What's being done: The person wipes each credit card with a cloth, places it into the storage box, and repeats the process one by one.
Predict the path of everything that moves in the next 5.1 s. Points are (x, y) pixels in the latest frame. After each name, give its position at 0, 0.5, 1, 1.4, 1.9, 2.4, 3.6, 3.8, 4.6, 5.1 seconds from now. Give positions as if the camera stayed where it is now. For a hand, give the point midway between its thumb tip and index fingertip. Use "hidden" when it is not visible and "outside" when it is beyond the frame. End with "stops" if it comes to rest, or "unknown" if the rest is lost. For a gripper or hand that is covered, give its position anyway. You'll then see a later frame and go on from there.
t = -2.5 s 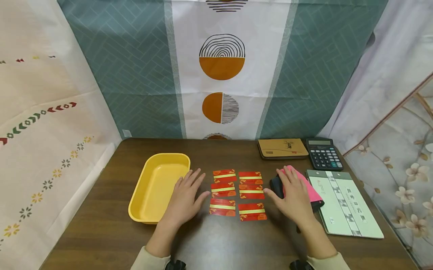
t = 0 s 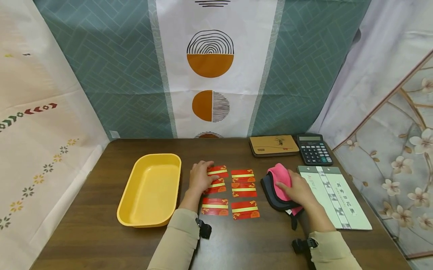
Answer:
pink and black cloth: (280, 189) (280, 189) (280, 189) (280, 188) (280, 188) (280, 189) (271, 190) (261, 191) (255, 187) (256, 188)
red credit card with gold stripe: (217, 173) (217, 174) (211, 165) (213, 167) (215, 169) (217, 171) (225, 167) (234, 172) (238, 178) (236, 178)
left hand: (215, 169) (217, 175) (211, 167) (209, 168) (209, 169) (212, 170) (220, 167) (229, 171) (237, 176) (233, 176)
right hand: (280, 178) (280, 177) (280, 177) (280, 177) (280, 177) (280, 176) (263, 174) (252, 176) (243, 170) (241, 173)

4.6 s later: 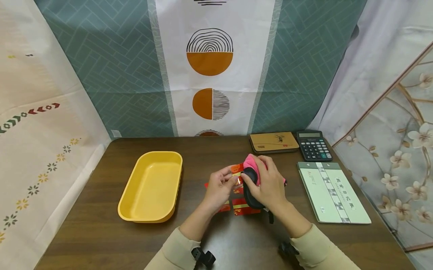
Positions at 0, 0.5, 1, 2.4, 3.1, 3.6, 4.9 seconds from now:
pink and black cloth: (256, 182) (256, 183) (255, 184) (259, 184) (267, 182) (265, 183) (244, 188)
red credit card with gold stripe: (239, 173) (237, 174) (236, 175) (231, 176) (227, 169) (224, 169) (239, 166)
left hand: (237, 172) (233, 172) (233, 174) (220, 175) (215, 171) (213, 171) (227, 171)
right hand: (243, 167) (241, 169) (239, 174) (250, 167) (260, 165) (258, 166) (229, 180)

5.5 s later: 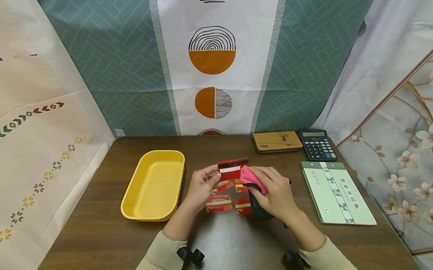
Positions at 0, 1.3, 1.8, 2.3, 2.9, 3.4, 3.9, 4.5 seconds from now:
pink and black cloth: (258, 190) (254, 190) (249, 188) (262, 184) (274, 182) stops
red credit card with gold stripe: (233, 170) (233, 171) (230, 176) (230, 173) (193, 156) (165, 155) (167, 167) (167, 171)
left hand: (223, 170) (221, 173) (232, 177) (218, 171) (180, 156) (152, 156) (155, 166) (155, 169)
right hand: (246, 178) (241, 183) (237, 178) (251, 170) (266, 166) stops

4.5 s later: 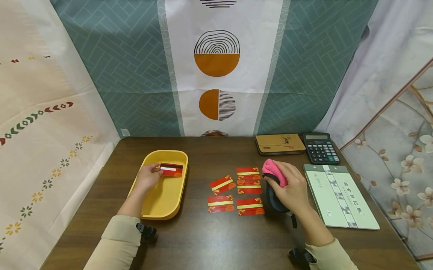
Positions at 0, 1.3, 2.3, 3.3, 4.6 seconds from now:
red credit card with gold stripe: (248, 173) (248, 173) (248, 173) (245, 172) (241, 159)
left hand: (158, 169) (206, 160) (238, 167) (241, 169) (236, 157)

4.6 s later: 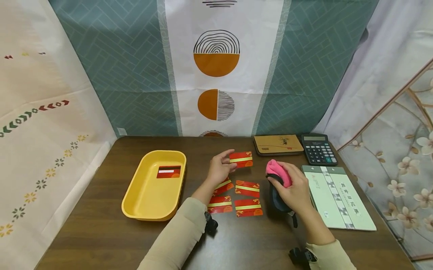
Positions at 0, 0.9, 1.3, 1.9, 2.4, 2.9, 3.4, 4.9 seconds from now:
pink and black cloth: (279, 185) (268, 186) (257, 187) (251, 188) (246, 193) (259, 189) (249, 191) (255, 191)
red credit card with gold stripe: (241, 160) (245, 168) (240, 172) (247, 170) (243, 170) (235, 172) (234, 174) (239, 172)
left hand: (234, 158) (233, 164) (234, 169) (236, 172) (230, 171) (224, 171) (232, 176) (227, 173)
right hand: (272, 172) (260, 173) (248, 176) (243, 177) (235, 185) (249, 178) (239, 179) (244, 184)

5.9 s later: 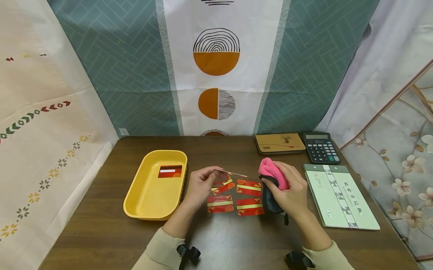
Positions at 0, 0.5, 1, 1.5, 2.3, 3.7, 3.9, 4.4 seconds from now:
pink and black cloth: (273, 184) (268, 186) (260, 185) (255, 186) (250, 188) (253, 188) (253, 193) (266, 186)
red credit card with gold stripe: (232, 173) (227, 167) (235, 172) (238, 172) (246, 167) (247, 168) (245, 170) (240, 176)
left hand: (221, 172) (215, 167) (224, 170) (234, 171) (232, 172) (234, 175) (232, 175) (230, 175)
right hand: (266, 171) (260, 174) (250, 173) (245, 174) (236, 181) (238, 182) (237, 186) (252, 177)

